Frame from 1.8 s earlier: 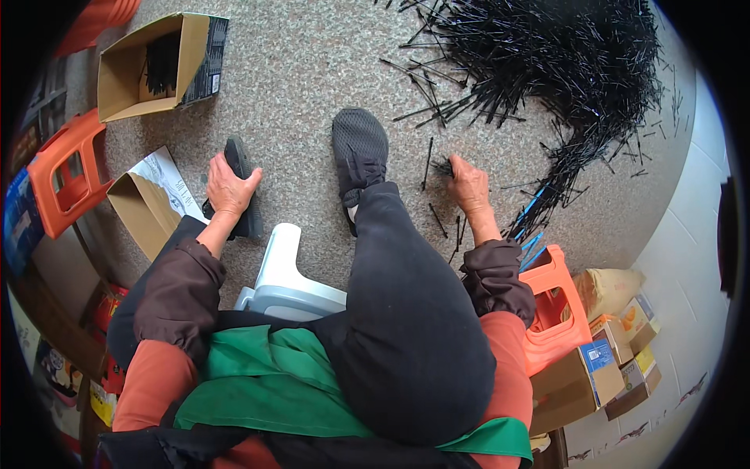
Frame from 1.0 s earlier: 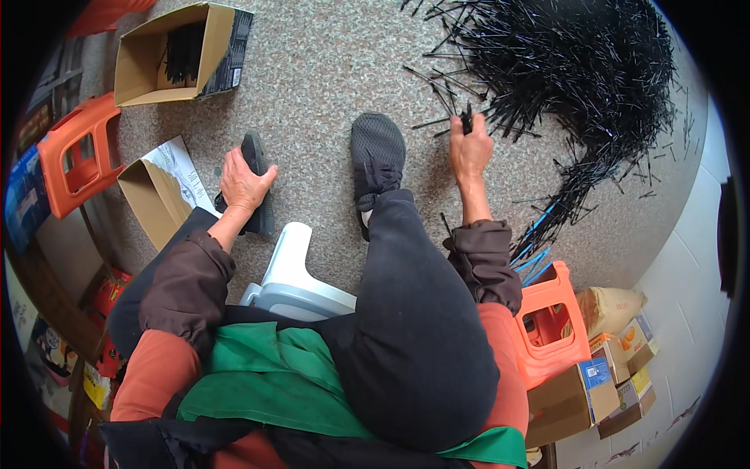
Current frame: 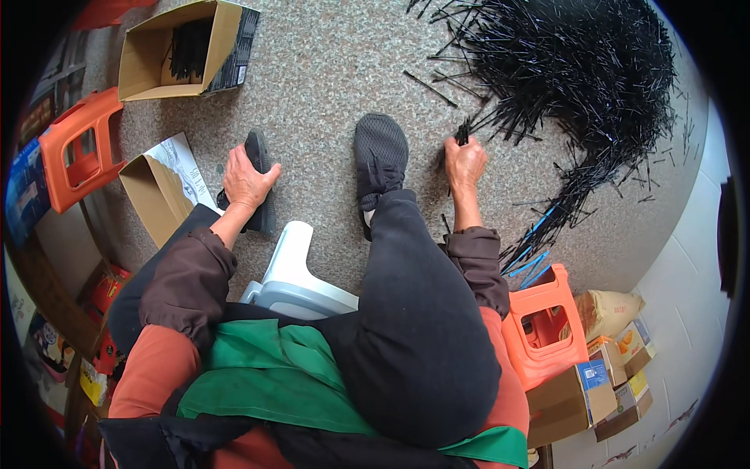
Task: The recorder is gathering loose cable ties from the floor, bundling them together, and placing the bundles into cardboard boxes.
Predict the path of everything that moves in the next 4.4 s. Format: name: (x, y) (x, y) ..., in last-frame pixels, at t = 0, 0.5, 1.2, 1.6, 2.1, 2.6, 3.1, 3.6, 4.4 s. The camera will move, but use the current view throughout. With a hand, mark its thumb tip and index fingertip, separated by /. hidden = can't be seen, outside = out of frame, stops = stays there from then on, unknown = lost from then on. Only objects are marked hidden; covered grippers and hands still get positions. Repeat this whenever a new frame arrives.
bundle of black cable ties: (462, 138) (505, 211) (469, 243) (448, 251) (474, 250) (472, 285) (446, 272) (436, 294) (464, 199)
right hand: (451, 138)/(461, 145) (501, 219)/(502, 218) (461, 244)/(467, 247) (441, 248)/(445, 252) (466, 247)/(468, 252) (463, 279)/(464, 281) (440, 276)/(452, 275) (428, 294)/(433, 296) (468, 190)/(461, 198)

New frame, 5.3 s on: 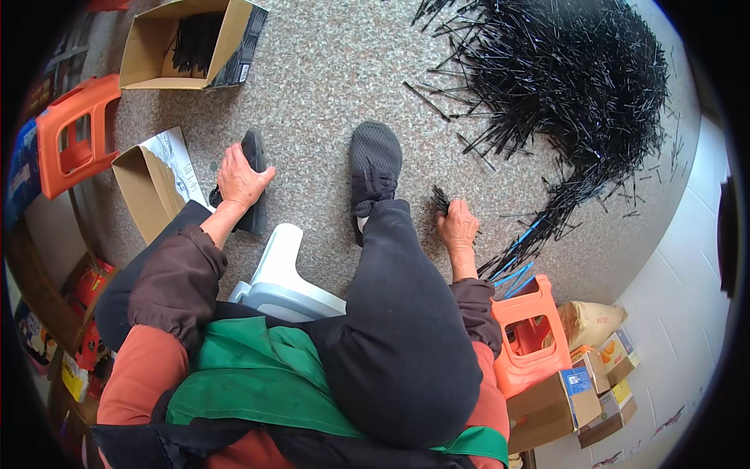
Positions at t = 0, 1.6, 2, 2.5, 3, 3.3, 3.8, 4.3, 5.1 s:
bundle of black cable ties: (443, 205) (497, 186) (476, 212) (458, 211) (488, 225) (479, 208) (468, 185) (473, 184) (469, 218)
right hand: (442, 214)/(452, 209) (482, 179)/(487, 183) (473, 194)/(470, 204) (461, 222)/(465, 205) (489, 204)/(488, 212) (474, 212)/(487, 193) (476, 189)/(469, 159) (468, 189)/(477, 188) (459, 224)/(459, 226)

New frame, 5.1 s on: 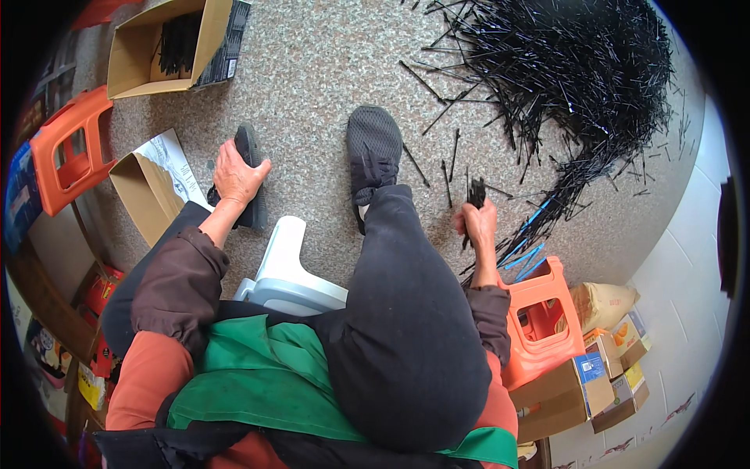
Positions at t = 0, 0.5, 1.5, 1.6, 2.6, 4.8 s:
bundle of black cable ties: (476, 200) (494, 206) (463, 147) (465, 148) (450, 157) (455, 161)
right hand: (466, 207)/(467, 209) (486, 210)/(496, 205) (458, 155)/(467, 155) (459, 157)/(467, 157) (450, 159)/(455, 153) (454, 159)/(462, 153)

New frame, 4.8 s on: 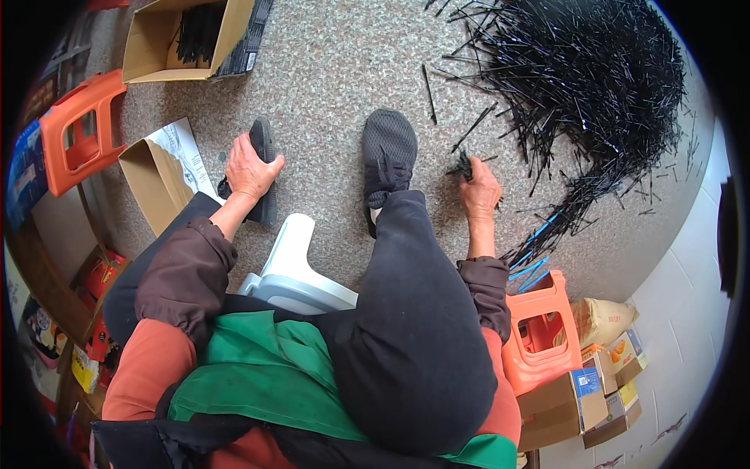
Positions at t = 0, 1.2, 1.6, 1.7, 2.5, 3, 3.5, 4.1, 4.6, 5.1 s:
bundle of black cable ties: (468, 170) (503, 148) (515, 141) (496, 151) (510, 181) (488, 178) (506, 192) (496, 201) (473, 233) (462, 231)
right hand: (466, 168)/(474, 162) (492, 149)/(507, 146) (505, 142)/(518, 145) (489, 157)/(499, 159) (501, 177)/(505, 185) (477, 175)/(483, 180) (493, 185)/(495, 192) (487, 199)/(493, 201) (470, 234)/(477, 230) (460, 240)/(470, 231)

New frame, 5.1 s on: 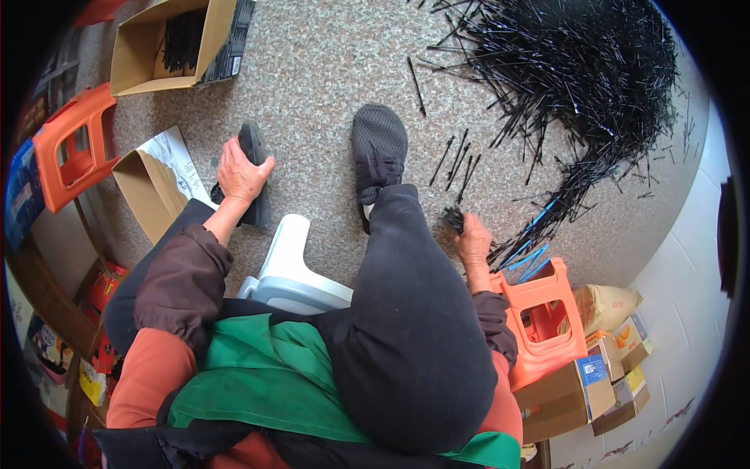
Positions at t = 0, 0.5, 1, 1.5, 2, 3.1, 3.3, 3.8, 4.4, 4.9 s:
bundle of black cable ties: (457, 222) (462, 202) (482, 170) (469, 164) (467, 165) (368, 127) (367, 149) (199, 47) (185, 36) (182, 39)
left hand: (267, 158)/(238, 139) (268, 159)/(238, 140) (268, 158)/(237, 139) (267, 159)/(237, 140) (267, 158)/(238, 140) (382, 152)/(389, 153) (378, 176)/(384, 175) (226, 40)/(229, 28) (228, 29)/(211, 35) (212, 91)/(191, 82)
right hand: (456, 230)/(465, 221) (469, 204)/(465, 191) (471, 170)/(477, 174) (463, 170)/(472, 164) (456, 168)/(465, 168) (401, 101)/(395, 99) (405, 80)/(381, 81) (424, 94)/(408, 93) (431, 111)/(427, 110) (436, 109)/(437, 109)

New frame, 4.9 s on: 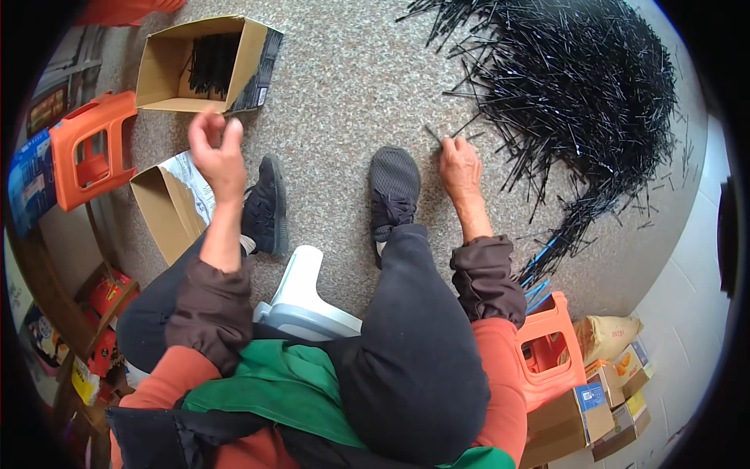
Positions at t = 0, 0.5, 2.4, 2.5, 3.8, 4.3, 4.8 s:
small bunch of black cable ties: (446, 140) (463, 173) (494, 241) (502, 229) (471, 212) (504, 269) (518, 247)
left hand: (241, 120)/(221, 108) (296, 171)/(264, 153) (286, 169)/(262, 151) (286, 169)/(263, 151) unknown
right hand: (449, 152)/(450, 151) (465, 176)/(469, 192) (492, 241)/(496, 236) (498, 232)/(502, 226) (471, 210)/(476, 213) (497, 266)/(501, 270) (512, 246)/(514, 249)

